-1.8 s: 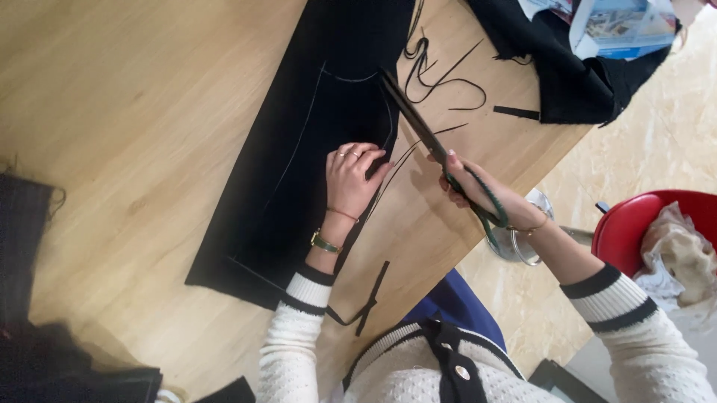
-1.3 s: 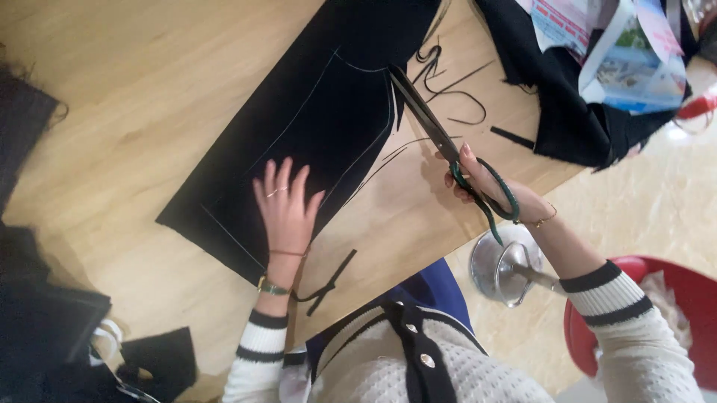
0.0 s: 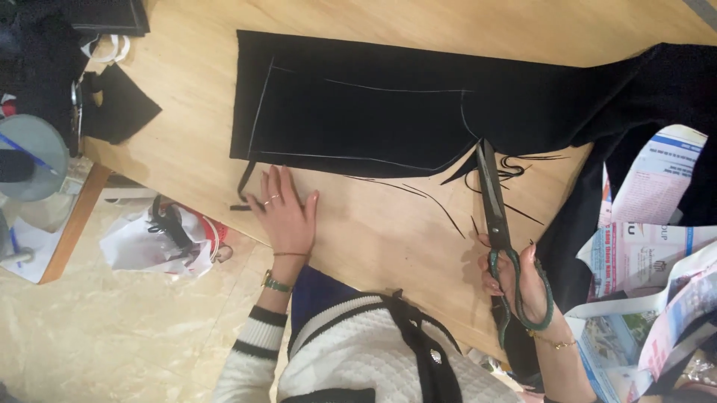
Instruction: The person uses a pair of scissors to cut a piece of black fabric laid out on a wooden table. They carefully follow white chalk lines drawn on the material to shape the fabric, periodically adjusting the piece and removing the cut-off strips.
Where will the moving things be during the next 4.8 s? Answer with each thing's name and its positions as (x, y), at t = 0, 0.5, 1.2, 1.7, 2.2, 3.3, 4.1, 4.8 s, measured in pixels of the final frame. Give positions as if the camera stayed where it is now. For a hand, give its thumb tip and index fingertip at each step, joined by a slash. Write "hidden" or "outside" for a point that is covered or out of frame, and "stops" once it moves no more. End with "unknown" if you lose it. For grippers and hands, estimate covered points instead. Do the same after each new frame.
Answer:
green-handled tailor scissors: (500, 237) (521, 229) (561, 189) (571, 179) (561, 188) (550, 191) (531, 202) (513, 201)
left hand: (321, 192)/(288, 166) (447, 139)/(443, 107) (467, 122)/(455, 85) (468, 123)/(456, 85) (468, 123)/(456, 84) (467, 124)/(468, 91) (465, 122)/(469, 93) (458, 122)/(463, 90)
right hand: (535, 242)/(479, 236) (560, 225)/(496, 248) (578, 207)/(542, 202) (597, 194)/(551, 189) (572, 201)/(543, 184) (558, 201)/(535, 192) (540, 209)/(522, 202) (521, 211)/(506, 218)

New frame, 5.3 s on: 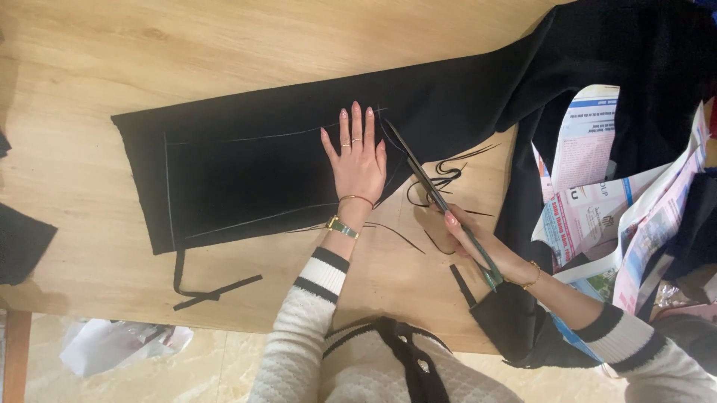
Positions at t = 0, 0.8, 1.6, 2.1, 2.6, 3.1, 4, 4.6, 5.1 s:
green-handled tailor scissors: (439, 201) (421, 199) (408, 193) (407, 193) (428, 206) (470, 62) (490, 178) (456, 229) (462, 264)
chalk-marked black fabric: (320, 152) (318, 151) (319, 151) (319, 150) (322, 152) (319, 152) (311, 156) (307, 171) (307, 171)
thin black fabric sliver: (385, 226) (385, 226) (385, 226) (385, 226) (385, 226) (385, 226) (385, 226) (322, 238) (315, 267)
left hand: (381, 141)/(373, 109) (379, 141)/(368, 108) (378, 141)/(368, 108) (378, 141)/(367, 108) (379, 143)/(368, 110) (380, 142)/(364, 110) (372, 199)/(380, 165) (389, 281)/(389, 245) (358, 289)/(358, 266)
right hand: (446, 211)/(430, 210) (423, 203)/(416, 225) (412, 199)/(396, 212) (409, 196)/(394, 210) (430, 225)/(424, 229) (460, 85)/(480, 71) (471, 190)/(492, 189) (451, 255)/(457, 232) (462, 280)/(460, 279)

